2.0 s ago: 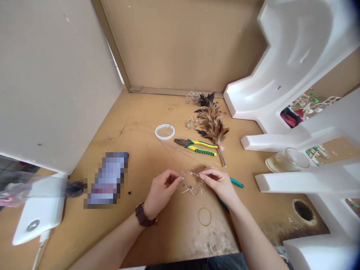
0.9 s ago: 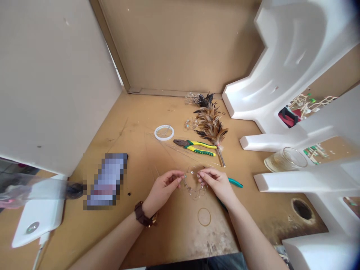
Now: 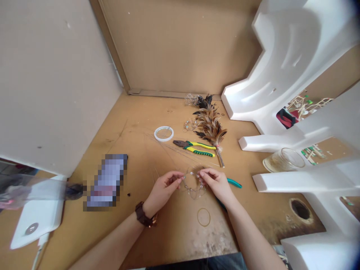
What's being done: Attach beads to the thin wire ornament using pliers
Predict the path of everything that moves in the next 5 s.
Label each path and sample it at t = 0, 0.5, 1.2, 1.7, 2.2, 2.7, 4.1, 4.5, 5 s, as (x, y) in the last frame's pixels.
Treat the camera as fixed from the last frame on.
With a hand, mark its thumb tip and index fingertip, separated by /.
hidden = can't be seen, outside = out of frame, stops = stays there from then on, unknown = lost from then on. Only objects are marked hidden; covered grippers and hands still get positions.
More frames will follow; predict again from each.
thin wire ornament with clear beads: (193, 184) (193, 185) (193, 182) (195, 182) (192, 181) (192, 181) (186, 171) (184, 168) (186, 167)
left hand: (182, 179)/(184, 176) (182, 180)/(184, 176) (154, 162)/(139, 149) (183, 184)/(186, 178) (183, 182)/(184, 175) (181, 179)/(184, 177) (174, 171)/(175, 168) (172, 170)/(173, 167) (177, 175)/(175, 166)
right hand: (200, 173)/(198, 175) (200, 173)/(198, 175) (202, 171)/(200, 175) (202, 171)/(200, 175) (204, 170)/(201, 173) (204, 170)/(201, 172) (201, 173)/(198, 169) (201, 180)/(197, 162) (206, 175)/(200, 161)

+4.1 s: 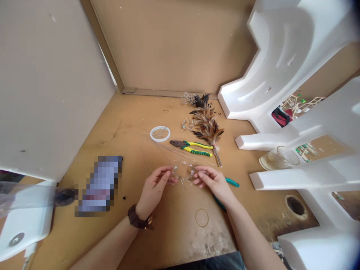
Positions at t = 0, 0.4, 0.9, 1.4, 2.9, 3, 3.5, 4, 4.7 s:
left hand: (171, 172)/(172, 169) (169, 171)/(170, 168) (174, 176)/(172, 167) (175, 178)/(174, 170) (177, 180)/(178, 172) (177, 180)/(177, 173) (178, 180)/(180, 180) (178, 177)/(178, 186) (175, 177)/(178, 181)
right hand: (199, 174)/(195, 169) (199, 181)/(194, 163) (204, 176)/(198, 161) (203, 176)/(198, 161) (206, 175)/(200, 162) stops

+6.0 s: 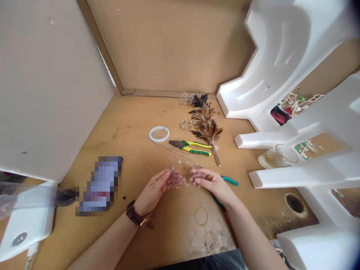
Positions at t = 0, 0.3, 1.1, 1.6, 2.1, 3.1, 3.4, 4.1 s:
thin wire ornament with clear beads: (183, 172) (183, 173) (184, 175) (185, 175) (186, 175) (189, 175) (192, 178) (193, 175)
left hand: (172, 172)/(179, 173) (171, 172)/(179, 173) (172, 174)/(180, 174) (173, 176)/(181, 175) (172, 174)/(181, 175) (176, 179)/(186, 180) (178, 182)/(188, 184) (180, 185)/(186, 186)
right hand: (195, 181)/(191, 172) (196, 181)/(192, 174) (197, 178)/(193, 174) (199, 177)/(192, 171) (200, 177)/(192, 173) (202, 170)/(198, 179) (202, 170)/(197, 175) (205, 167)/(201, 169)

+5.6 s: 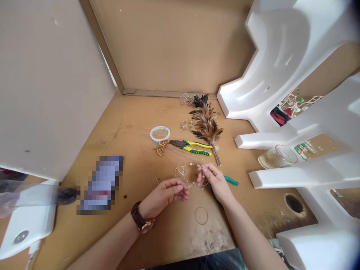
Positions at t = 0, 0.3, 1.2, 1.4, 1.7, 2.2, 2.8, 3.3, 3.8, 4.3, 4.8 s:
thin wire ornament with clear beads: (191, 174) (191, 174) (191, 173) (191, 173) (191, 173) (192, 173) (188, 175) (186, 174) stops
left hand: (184, 187)/(186, 190) (184, 187)/(186, 190) (182, 184)/(186, 189) (182, 184)/(187, 190) (183, 186)/(188, 189) (182, 187)/(185, 190) (172, 175)/(174, 177) (172, 176)/(174, 176) (172, 177)/(174, 175) (167, 171)/(169, 171) (171, 174)/(172, 175)
right hand: (203, 168)/(199, 171) (202, 168)/(199, 171) (202, 168)/(200, 172) (202, 167)/(200, 172) (202, 168)/(199, 173) (202, 167)/(200, 172) (198, 171)/(197, 177) (198, 173)/(196, 178) (198, 173)/(195, 178) (193, 181)/(192, 182) (201, 170)/(200, 169)

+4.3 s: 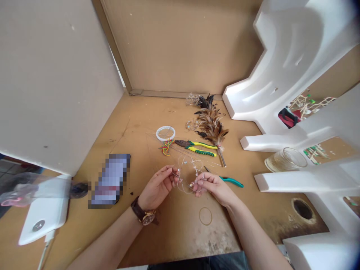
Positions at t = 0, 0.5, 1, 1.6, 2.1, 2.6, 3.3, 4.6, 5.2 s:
thin wire ornament with clear beads: (188, 174) (190, 174) (190, 173) (191, 172) (192, 170) (191, 174) (190, 177) (188, 187) (187, 205)
left hand: (173, 171)/(175, 171) (176, 173)/(178, 174) (178, 175)/(180, 175) (182, 178)/(184, 179) (185, 180)/(182, 184) (186, 181)/(184, 185) (185, 179)/(183, 183) (181, 178)/(182, 182) (182, 183)/(181, 188)
right hand: (199, 181)/(197, 182) (207, 171)/(206, 170) (190, 192)/(187, 178) (195, 184)/(191, 180) (196, 183)/(192, 180) (194, 186)/(192, 183) (191, 183)/(188, 188) (187, 205)/(184, 192) (229, 199)/(234, 179)

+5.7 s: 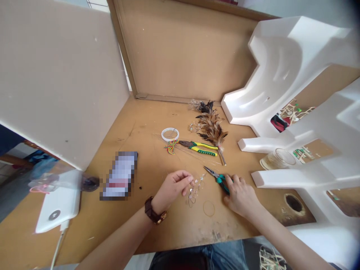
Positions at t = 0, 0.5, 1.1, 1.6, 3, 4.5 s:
thin wire ornament with clear beads: (195, 190) (192, 174) (192, 168) stops
teal-handled needle-nose pliers: (222, 181) (230, 189) (213, 208) (211, 204) (212, 204) (209, 209)
left hand: (193, 177)/(192, 182) (191, 174)/(189, 176) (186, 171)/(186, 174) stops
right hand: (229, 194)/(226, 177) (231, 205)/(224, 191) (216, 216)/(206, 214) (214, 213)/(203, 211) (214, 212)/(203, 211) (205, 217)/(203, 214)

